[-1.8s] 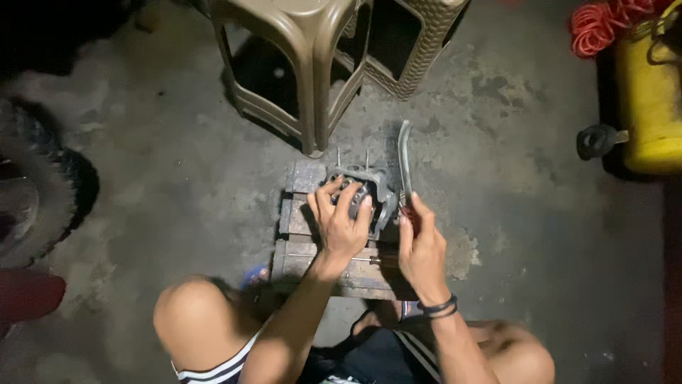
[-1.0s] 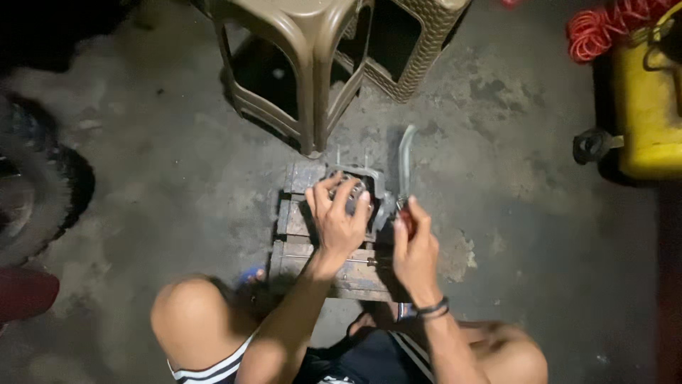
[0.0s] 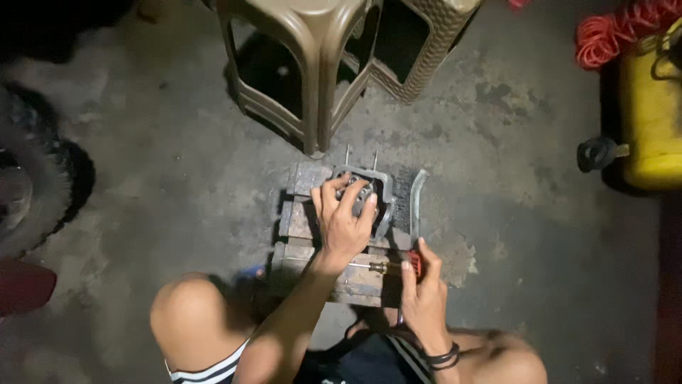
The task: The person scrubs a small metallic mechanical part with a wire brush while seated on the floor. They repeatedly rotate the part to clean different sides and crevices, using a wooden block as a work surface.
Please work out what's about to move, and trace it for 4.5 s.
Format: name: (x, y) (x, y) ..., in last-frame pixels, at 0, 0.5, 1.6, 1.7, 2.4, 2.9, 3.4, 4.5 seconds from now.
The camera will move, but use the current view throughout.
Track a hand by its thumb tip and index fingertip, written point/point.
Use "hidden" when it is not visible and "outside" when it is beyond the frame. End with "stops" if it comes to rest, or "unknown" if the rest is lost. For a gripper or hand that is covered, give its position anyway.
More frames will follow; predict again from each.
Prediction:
red-handled wire brush: (416, 228) (413, 193) (419, 204) (419, 193) (411, 205) (421, 201) (421, 228) (423, 211)
right hand: (408, 264)/(422, 239) (407, 231)/(421, 207) (412, 238)/(427, 213) (408, 231)/(420, 208) (405, 242)/(418, 220) (416, 241)/(429, 213) (416, 271)/(428, 245) (419, 247)/(430, 219)

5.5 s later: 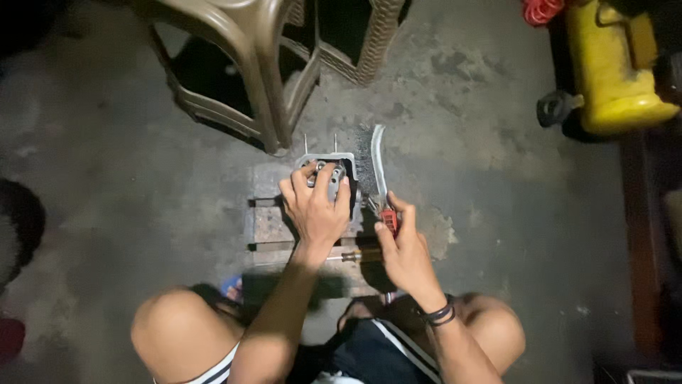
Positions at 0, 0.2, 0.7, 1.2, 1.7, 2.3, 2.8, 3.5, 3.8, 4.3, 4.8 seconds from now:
red-handled wire brush: (380, 186) (384, 192) (374, 164) (379, 189) (374, 167) (377, 187) (371, 157) (374, 169) (375, 170) (379, 174) (373, 164)
right hand: (379, 225)/(389, 196) (384, 231)/(393, 204) (371, 204)/(380, 179) (373, 234)/(385, 205) (375, 207)/(379, 184) (373, 223)/(381, 197) (370, 200)/(378, 173) (371, 218)/(379, 184) (371, 215)/(381, 179) (375, 224)/(383, 191) (371, 212)/(379, 174)

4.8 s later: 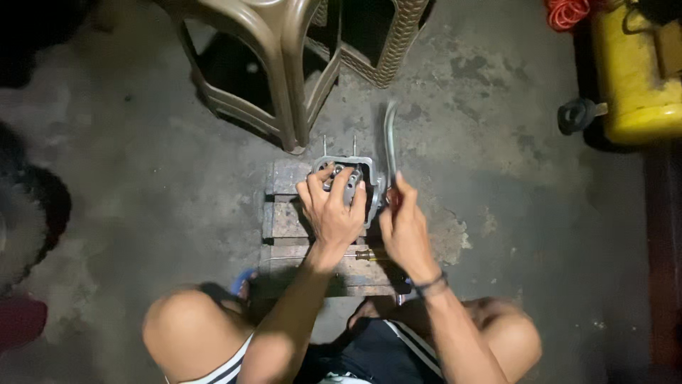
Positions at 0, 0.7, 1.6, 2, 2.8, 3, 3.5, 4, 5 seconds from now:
red-handled wire brush: (391, 165) (397, 180) (392, 177) (490, 168) (464, 180) (451, 184) (404, 209) (389, 186) (390, 182)
left hand: (360, 184)/(352, 172) (364, 182)/(354, 170) (364, 182)/(354, 174) (357, 189)/(347, 177) (352, 199)/(342, 187) (351, 199)/(340, 187) (350, 199)/(340, 188) (352, 197)/(341, 185) (356, 194)/(344, 183)
right hand: (386, 213)/(396, 176) (390, 227)/(400, 193) (394, 222)/(400, 188) (469, 214)/(503, 176) (453, 221)/(476, 191) (448, 223)/(465, 196) (421, 245)/(423, 216) (395, 218)/(399, 185) (390, 215)/(399, 192)

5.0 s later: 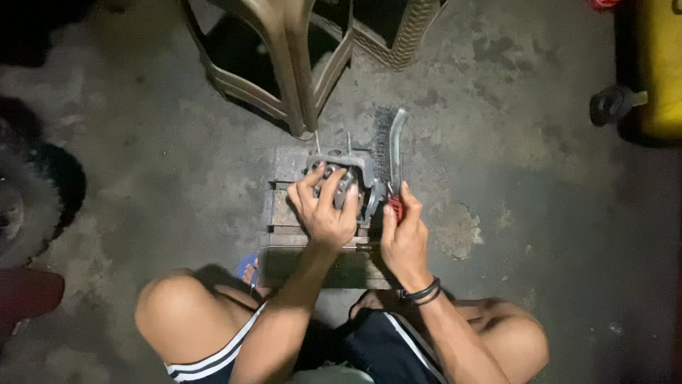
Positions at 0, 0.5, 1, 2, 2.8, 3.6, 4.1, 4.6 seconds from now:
red-handled wire brush: (394, 173) (393, 174) (391, 176) (389, 174) (386, 184) (392, 173) (399, 171) (474, 174)
small metal engine cylinder head: (345, 183) (343, 180) (340, 180) (339, 183) (339, 183) (341, 188) (342, 188) (324, 182)
left hand: (356, 184)/(344, 172) (355, 184)/(344, 171) (352, 185)/(344, 173) (353, 184)/(342, 172) (354, 187)/(342, 173) (353, 186)/(340, 176) (350, 188)/(340, 175) (295, 175)/(292, 162)
right hand: (392, 207)/(403, 183) (387, 210)/(404, 183) (384, 215)/(401, 187) (382, 213)/(399, 185) (380, 221)/(398, 196) (387, 208)/(403, 182) (394, 206)/(425, 173) (452, 193)/(460, 190)

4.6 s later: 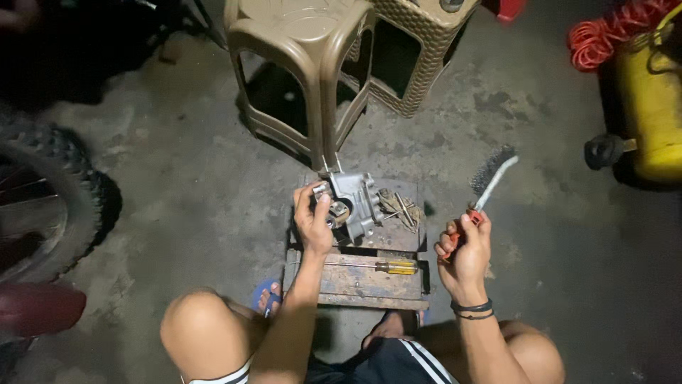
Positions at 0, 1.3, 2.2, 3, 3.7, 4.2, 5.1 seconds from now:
red-handled wire brush: (483, 198) (455, 193) (435, 199) (424, 197) (427, 204) (420, 204) (406, 204)
small metal engine cylinder head: (350, 204) (350, 210) (349, 211) (357, 216) (377, 227) (366, 226) (352, 231)
left hand: (325, 197)/(322, 186) (326, 203)/(324, 190) (324, 206)/(323, 193) (335, 214)/(332, 199) (370, 239)/(364, 222) (368, 243)/(328, 217) (337, 264)/(313, 216)
right hand: (464, 216)/(471, 213) (435, 218)/(447, 207) (417, 230)/(434, 211) (408, 230)/(426, 211) (410, 239)/(433, 217) (409, 238)/(428, 216) (403, 237)/(408, 217)

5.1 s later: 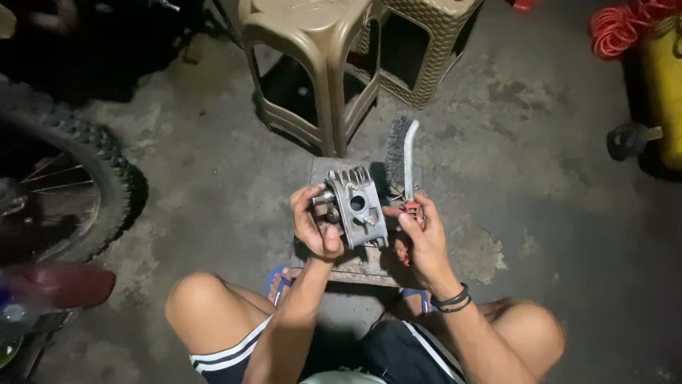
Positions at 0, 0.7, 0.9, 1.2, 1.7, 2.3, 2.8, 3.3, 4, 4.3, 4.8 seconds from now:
red-handled wire brush: (408, 182) (415, 184) (417, 186) (416, 186) (414, 186) (427, 183) (384, 218) (372, 203) (373, 196) (380, 198) (404, 210)
small metal engine cylinder head: (354, 207) (366, 216) (366, 216) (364, 217) (363, 216) (354, 185) (343, 185) (333, 183) (338, 183) (337, 183) (346, 181)
left hand: (337, 233)/(316, 190) (330, 205)/(330, 183) (329, 203)/(330, 183) (328, 206)/(329, 185) (328, 209)/(326, 187) (333, 183)/(319, 167) (320, 193)/(313, 175) (317, 187)/(309, 173) (323, 187)/(315, 175) (325, 188)/(314, 176) (339, 188)/(323, 175)
right hand: (405, 214)/(411, 197) (407, 215)/(416, 197) (409, 217)/(418, 198) (408, 218)/(417, 199) (407, 218)/(416, 199) (438, 229)/(448, 200) (423, 265)/(413, 228) (405, 251)/(390, 219) (403, 237)/(391, 207) (414, 241)/(400, 209) (438, 249)/(422, 226)

